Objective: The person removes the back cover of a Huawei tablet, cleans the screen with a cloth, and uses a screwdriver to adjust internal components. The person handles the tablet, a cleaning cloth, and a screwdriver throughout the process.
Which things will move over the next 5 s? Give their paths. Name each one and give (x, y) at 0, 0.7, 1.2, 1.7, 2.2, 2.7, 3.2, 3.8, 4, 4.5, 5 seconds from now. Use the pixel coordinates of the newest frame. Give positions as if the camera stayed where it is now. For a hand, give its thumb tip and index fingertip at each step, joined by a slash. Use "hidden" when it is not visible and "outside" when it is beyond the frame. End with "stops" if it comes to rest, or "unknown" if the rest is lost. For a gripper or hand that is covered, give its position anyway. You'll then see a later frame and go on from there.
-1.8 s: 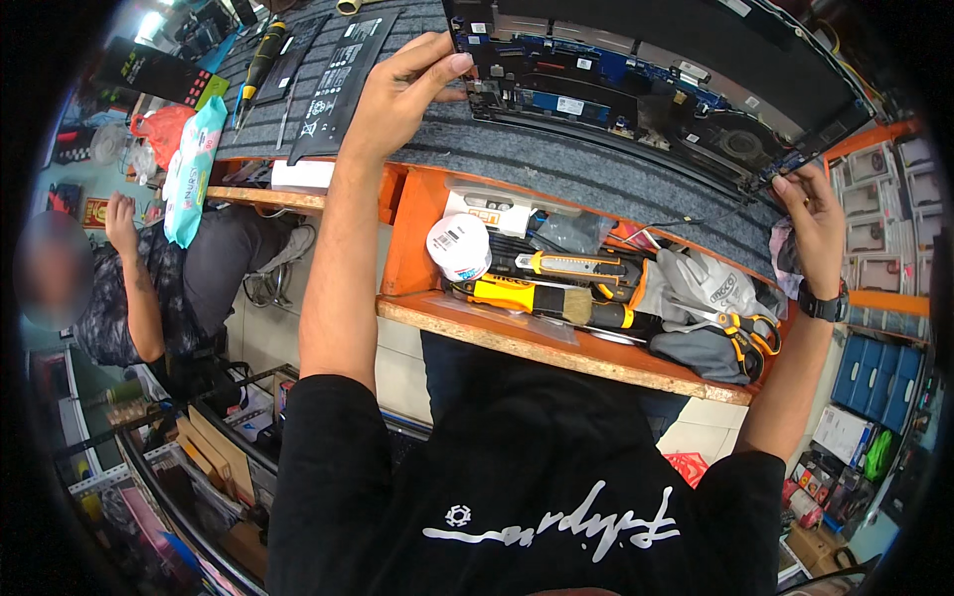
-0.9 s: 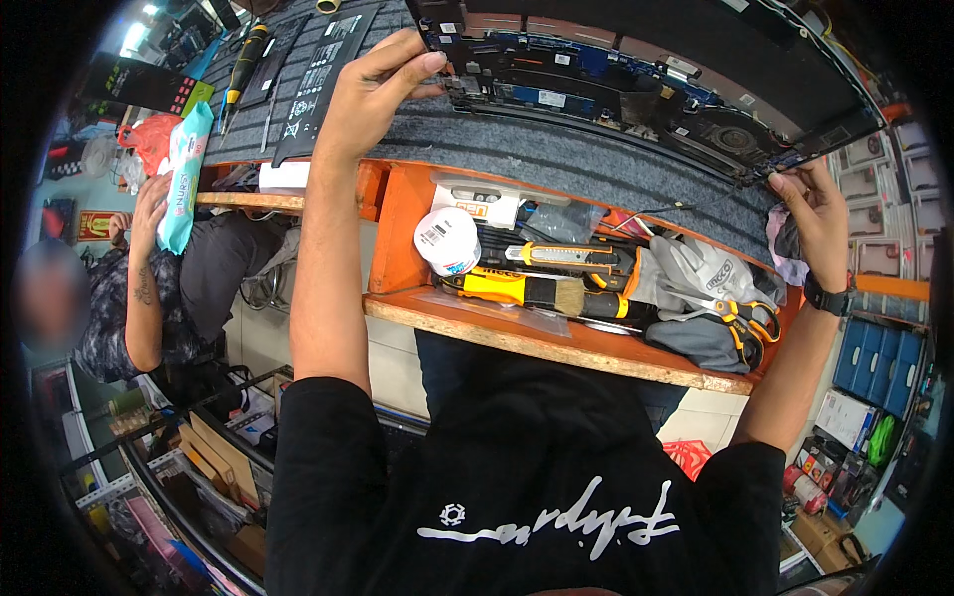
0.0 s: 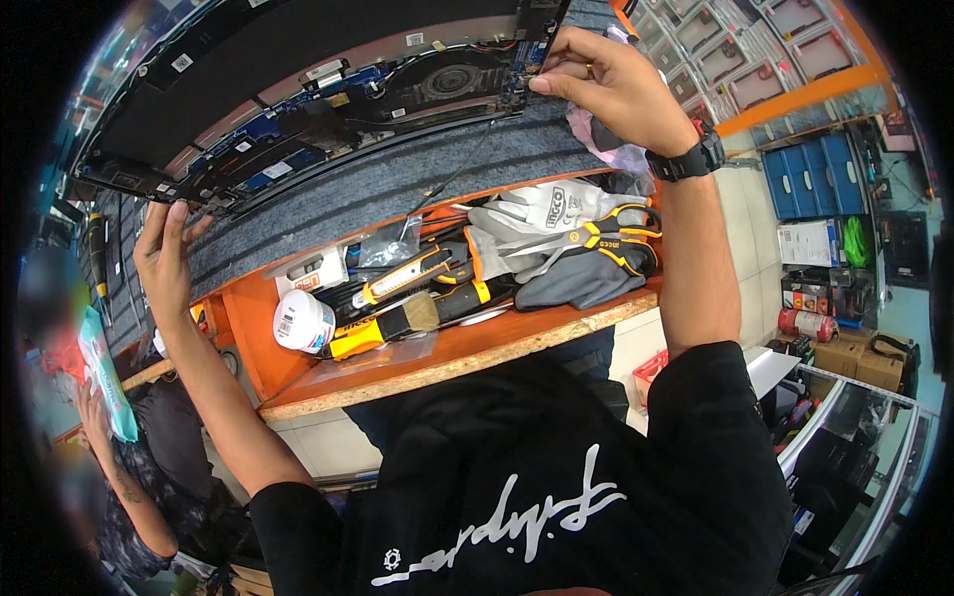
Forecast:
black laptop with exposed circuit boards: (306, 82) (309, 80) (306, 79) (310, 78) (314, 84) (358, 74) (358, 65) (358, 68) (358, 68) (362, 66) (366, 65)
left hand: (178, 203)/(187, 213) (180, 200)/(188, 208) (177, 202)/(185, 188) (177, 202)/(184, 184) (181, 211)/(186, 213) (192, 198)/(198, 175) (194, 189)/(201, 171) (195, 196)/(201, 175) (196, 196)/(202, 175) (196, 195)/(202, 173) (209, 212)/(207, 178)
right hand: (541, 84)/(535, 62) (526, 113)/(525, 86) (525, 106)/(537, 94) (526, 102)/(538, 91) (527, 114)/(541, 97) (541, 112)/(561, 103) (546, 113)/(556, 101) (545, 112)/(561, 104) (545, 111)/(567, 105) (549, 108)/(575, 104) (550, 106)/(574, 106)

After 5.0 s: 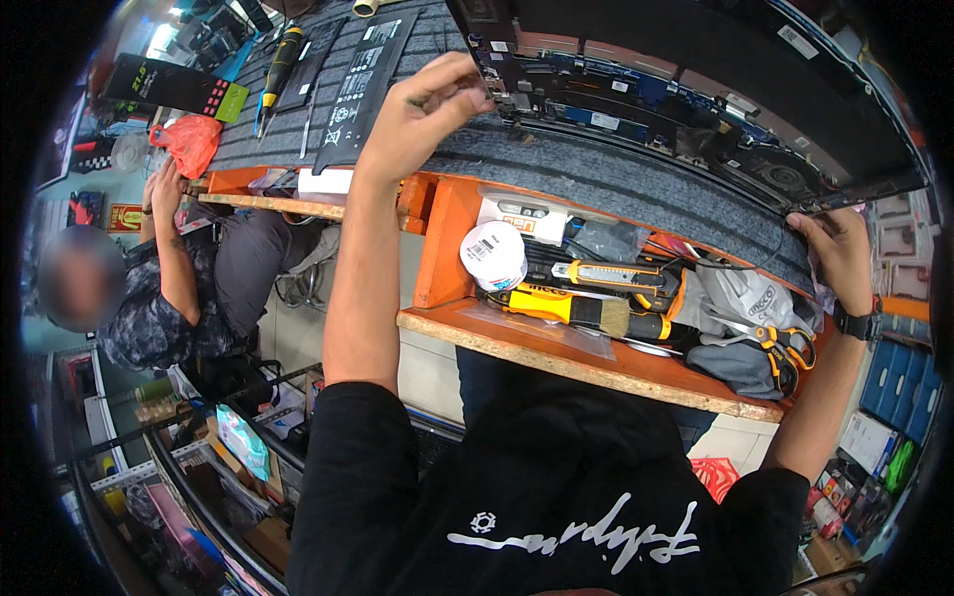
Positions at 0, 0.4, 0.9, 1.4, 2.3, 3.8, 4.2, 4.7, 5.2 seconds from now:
left hand: (485, 99)/(497, 67) (514, 137)/(510, 86) (508, 127)/(500, 83) (505, 127)/(496, 82) (523, 139)/(504, 96) (510, 134)/(499, 91) (509, 137)/(496, 89) (511, 139)/(466, 81) (496, 139)/(502, 119)

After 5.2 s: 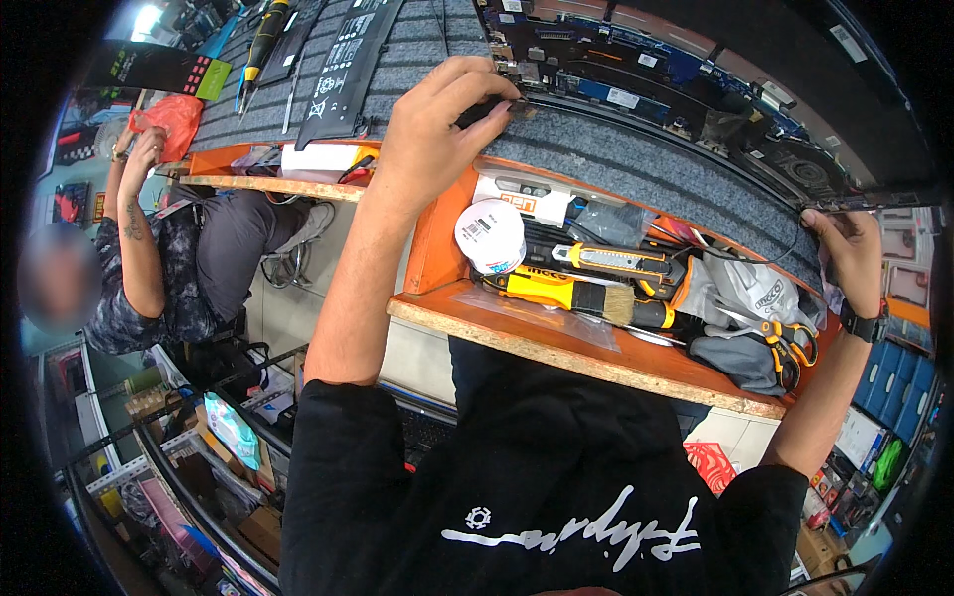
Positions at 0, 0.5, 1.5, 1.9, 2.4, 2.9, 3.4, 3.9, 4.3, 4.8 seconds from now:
black laptop with exposed circuit boards: (729, 72) (731, 72) (734, 67) (739, 62) (740, 62) (734, 59) (735, 56) (751, 71) (743, 61) (743, 61)
left hand: (497, 111)/(505, 89) (490, 122)/(503, 95) (496, 125)/(512, 103) (505, 118)/(511, 99) (508, 114)/(509, 94) (510, 99)/(498, 70) (512, 97)/(505, 65) (513, 96)/(507, 69) (514, 98)/(507, 71) (517, 102)/(509, 72)

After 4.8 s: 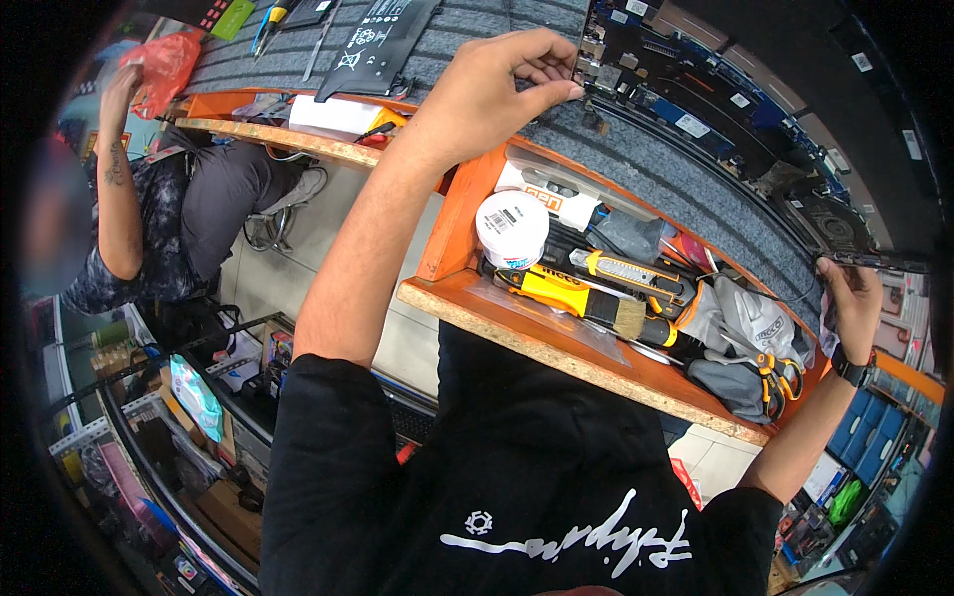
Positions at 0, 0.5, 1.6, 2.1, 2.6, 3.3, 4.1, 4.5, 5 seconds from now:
left hand: (573, 97)/(570, 65) (573, 109)/(572, 64) (574, 50)/(584, 37) (588, 45)/(598, 29) (581, 47)/(594, 22) (553, 125)/(572, 111) (558, 117)/(566, 99) (561, 98)/(555, 70) (569, 101)/(567, 69)

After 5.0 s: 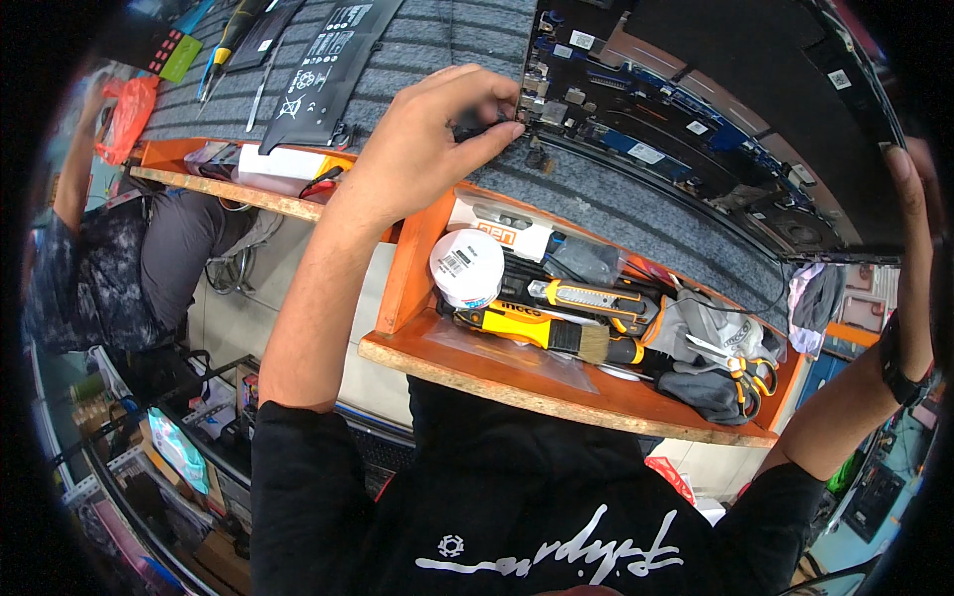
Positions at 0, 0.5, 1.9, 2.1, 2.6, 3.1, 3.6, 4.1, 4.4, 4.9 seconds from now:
black laptop with exposed circuit boards: (753, 122) (753, 123) (752, 125) (753, 126) (753, 127) (757, 127) (752, 124) (752, 133) (641, 76) (663, 74)
left hand: (516, 135)/(513, 101) (512, 155)/(512, 101) (501, 153)/(508, 133) (505, 147)/(509, 129) (516, 149)/(521, 129) (503, 134)/(509, 99) (511, 133)/(511, 99) (485, 118)/(485, 95) (442, 113)/(445, 96) (423, 98)/(426, 86)
right hand: (889, 147)/(883, 140) (889, 149)/(885, 141) (893, 155)/(885, 149) (888, 153)/(885, 150) (896, 166)/(889, 162) (890, 160)/(885, 154) (886, 150)/(882, 142) unknown

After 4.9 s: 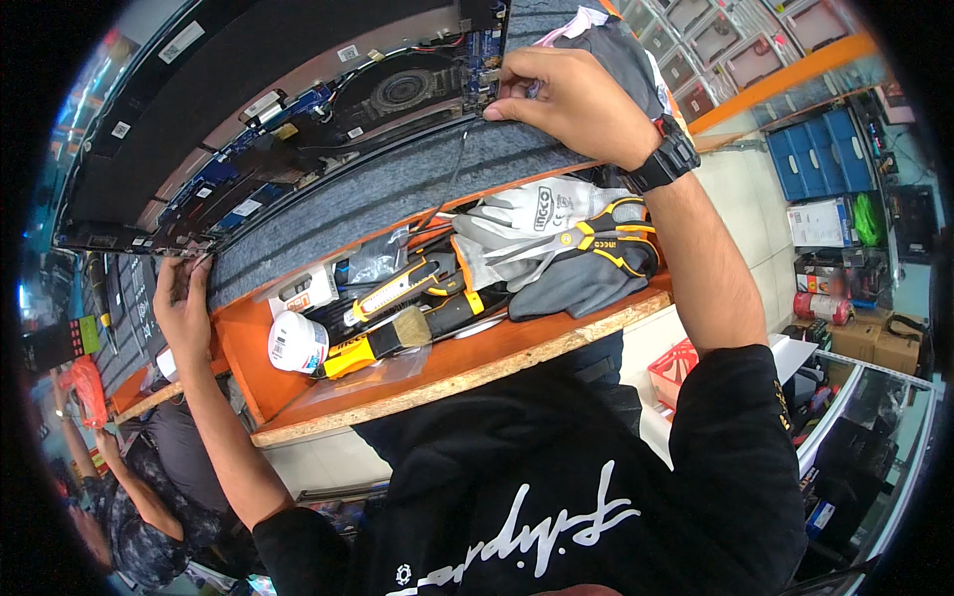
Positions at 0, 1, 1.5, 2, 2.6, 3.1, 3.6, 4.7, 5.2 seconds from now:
black laptop with exposed circuit boards: (256, 116) (259, 108) (260, 111) (262, 115) (266, 121) (308, 89) (330, 79) (334, 72) (333, 72)
left hand: (198, 264)/(194, 255) (197, 264)/(192, 252) (198, 266)/(193, 253) (196, 266)/(191, 254) (199, 263)/(194, 253) (219, 257)/(211, 244) (235, 257)/(218, 255) (243, 251)/(228, 247) (241, 252)/(234, 234)
right hand: (493, 114)/(508, 91) (510, 104)/(503, 90) (508, 101)/(501, 85) (505, 113)/(504, 89) (503, 118)/(508, 97) (520, 106)/(533, 92) (533, 95)/(534, 84) (546, 88)/(554, 84) (551, 87)/(541, 68)

